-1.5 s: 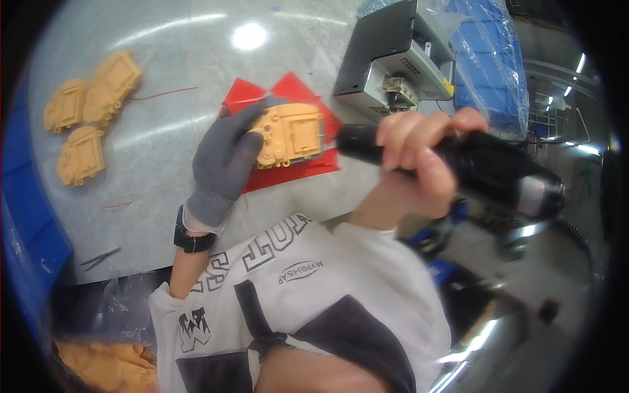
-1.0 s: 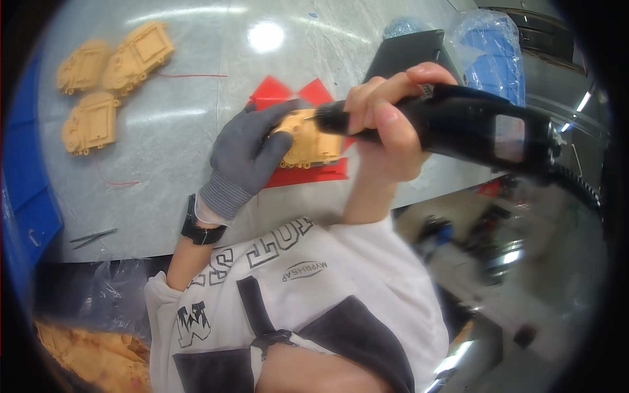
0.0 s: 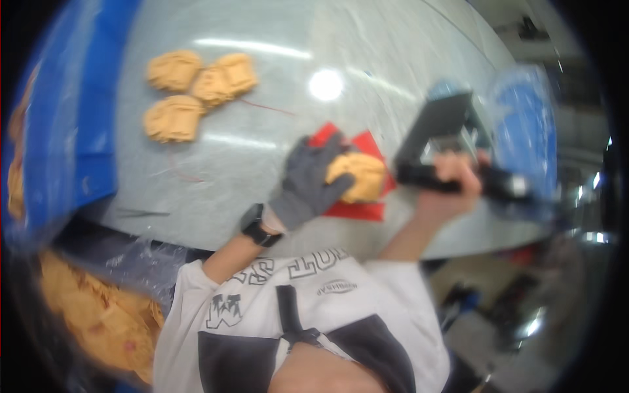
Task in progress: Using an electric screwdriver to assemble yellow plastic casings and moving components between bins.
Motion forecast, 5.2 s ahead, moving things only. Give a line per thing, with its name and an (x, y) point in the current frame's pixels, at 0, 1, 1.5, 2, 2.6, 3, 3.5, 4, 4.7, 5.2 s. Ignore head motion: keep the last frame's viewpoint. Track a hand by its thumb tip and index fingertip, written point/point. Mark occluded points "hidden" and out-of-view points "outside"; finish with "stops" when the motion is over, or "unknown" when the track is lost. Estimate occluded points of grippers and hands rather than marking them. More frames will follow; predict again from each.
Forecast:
black electric screwdriver: (470, 182) (462, 198) (467, 222) (494, 220) (465, 230) (440, 217) (426, 217) (434, 218) (459, 230) (404, 224)
yellow plastic casing: (174, 119) (174, 120) (339, 176) (339, 172) (344, 173) (349, 173) (345, 175) (348, 179) (346, 174) (346, 174)
left hand: (348, 176)/(338, 136) (184, 138)/(160, 116) (326, 194)/(333, 165) (337, 196)/(332, 167) (325, 174)/(331, 147) (335, 174)/(342, 147) (330, 177)/(334, 150) (330, 179)/(336, 153) (317, 170)/(330, 151) (323, 173)/(333, 148)
right hand: (464, 174)/(479, 150) (472, 192)/(481, 170) (482, 221)/(491, 203) (502, 214)/(521, 200) (459, 224)/(494, 197) (415, 208)/(448, 185) (406, 216)/(443, 192) (398, 218)/(436, 195) (450, 229)/(486, 202) (365, 225)/(402, 200)

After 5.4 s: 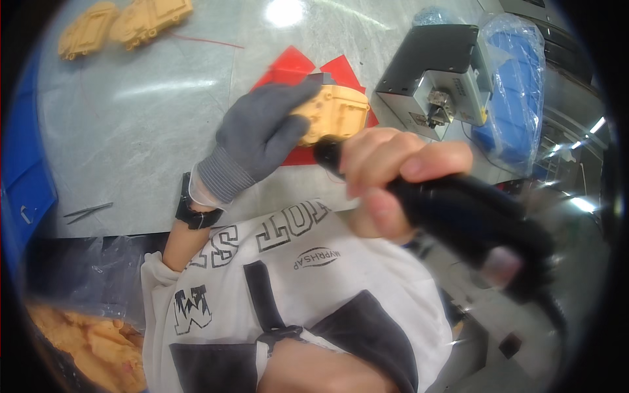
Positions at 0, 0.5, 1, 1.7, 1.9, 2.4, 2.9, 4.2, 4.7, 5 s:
black electric screwdriver: (432, 203) (456, 197) (504, 151) (484, 107) (474, 96) (470, 117) (486, 198) (458, 204) (499, 188) (498, 167)
yellow plastic casing: (86, 30) (86, 30) (86, 30) (86, 30) (86, 30) (86, 30) (86, 30) (338, 128) (332, 120) (328, 120)
left hand: (304, 120)/(315, 83) (302, 119)/(314, 83) (292, 118)/(301, 84) (306, 120)/(317, 79) (304, 121)/(317, 80) (330, 130)/(322, 81) unknown
right hand: (363, 193)/(423, 166) (415, 187)/(458, 154) (496, 130)/(511, 129) (434, 81)/(467, 43) (422, 76)/(455, 35) (445, 101)/(479, 71) (497, 197)/(514, 176) (465, 200)/(479, 183) (509, 178)/(526, 169) (493, 144)/(511, 141)

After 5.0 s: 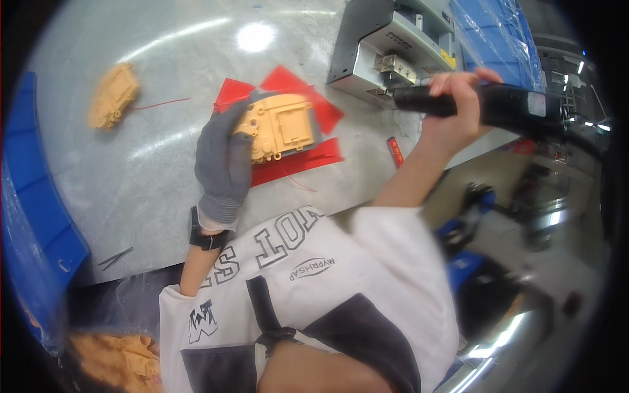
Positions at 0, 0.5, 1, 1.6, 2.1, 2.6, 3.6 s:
black electric screwdriver: (479, 105) (488, 101) (443, 173) (398, 145) (385, 148) (479, 90) (301, 182)
right hand: (460, 80)/(483, 68) (477, 74)/(504, 71) (408, 172)/(460, 114) (341, 142)/(387, 89) (320, 152)/(354, 98) (463, 71)/(483, 58) (259, 194)/(279, 148)

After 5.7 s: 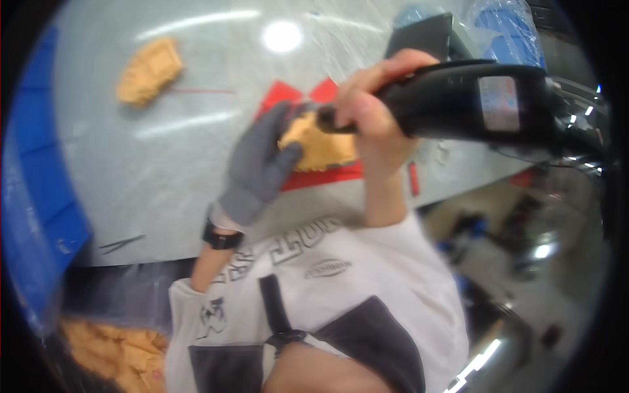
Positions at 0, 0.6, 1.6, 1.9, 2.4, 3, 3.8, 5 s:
black electric screwdriver: (437, 103) (491, 155) (489, 186) (510, 167) (477, 212) (454, 178) (510, 151) (453, 129)
yellow plastic casing: (319, 141) outside hidden hidden hidden hidden hidden hidden
yellow plastic casing: (149, 72) (149, 72) (333, 136) (326, 137) (331, 137) (331, 139) stops
left hand: (305, 146)/(294, 105) (91, 369)/outside (329, 172)/(343, 121) (319, 175)/(334, 118) (309, 146)/(314, 113) (310, 145)/(313, 117) (296, 142)/(306, 118) (301, 142)/(310, 114)
right hand: (365, 103)/(395, 60) (504, 154)/(515, 126) (502, 185)/(510, 165) (514, 154)/(533, 140) (467, 200)/(506, 165) (408, 171)/(445, 134) (504, 131)/(524, 123) (403, 112)/(446, 68)

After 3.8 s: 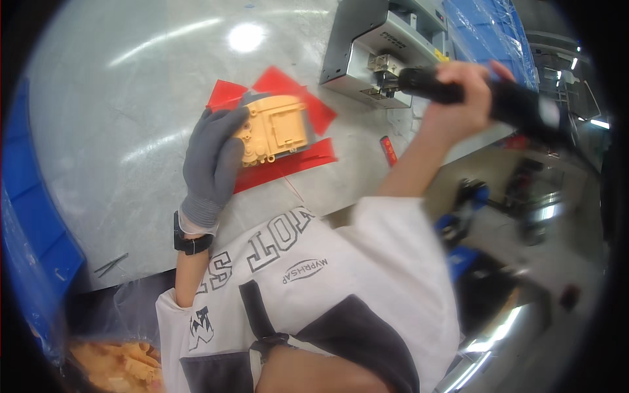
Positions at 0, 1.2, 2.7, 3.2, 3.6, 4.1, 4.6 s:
black electric screwdriver: (486, 98) (352, 72) (439, 112) (459, 111) (356, 220) (265, 240) (425, 184)
yellow plastic casing: (272, 130) (261, 132) (270, 129) (262, 133) (256, 135) (253, 141) (251, 142)
left hand: (233, 140)/(239, 114) (233, 140)/(238, 109) (239, 144)/(247, 112) (230, 142)/(236, 111) (233, 143)/(236, 111) (238, 135)/(241, 105) (173, 126)/(188, 96)
right hand: (472, 74)/(497, 61) (281, 75)/(329, 3) (430, 105)/(461, 61) (446, 96)/(470, 76) (317, 219)/(381, 152) (257, 253)/(247, 209) (440, 179)/(467, 140)

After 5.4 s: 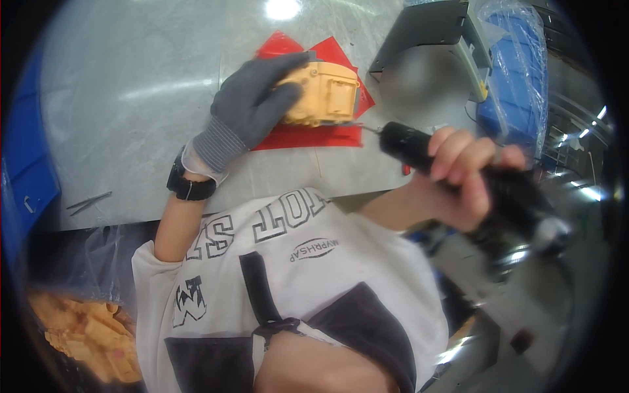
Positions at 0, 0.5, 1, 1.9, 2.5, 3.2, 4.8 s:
black electric screwdriver: (472, 179) (435, 159) (426, 149) (452, 145) (428, 99) (420, 117) (404, 146)
yellow plastic casing: (320, 94) (319, 93) (315, 91) (58, 106) (80, 331) hidden hidden
left hand: (294, 89)/(301, 60) (295, 87)/(305, 57) (295, 87)/(304, 57) (85, 122)/(75, 90) (88, 366)/(63, 311) (88, 330)/(61, 340) (74, 324)/(68, 330)
right hand: (477, 180)/(518, 142) (405, 149)/(462, 102) (340, 135)/(400, 91) (467, 142)/(480, 131) (443, 97)/(444, 81) (417, 111)/(426, 99) (400, 136)/(412, 132)

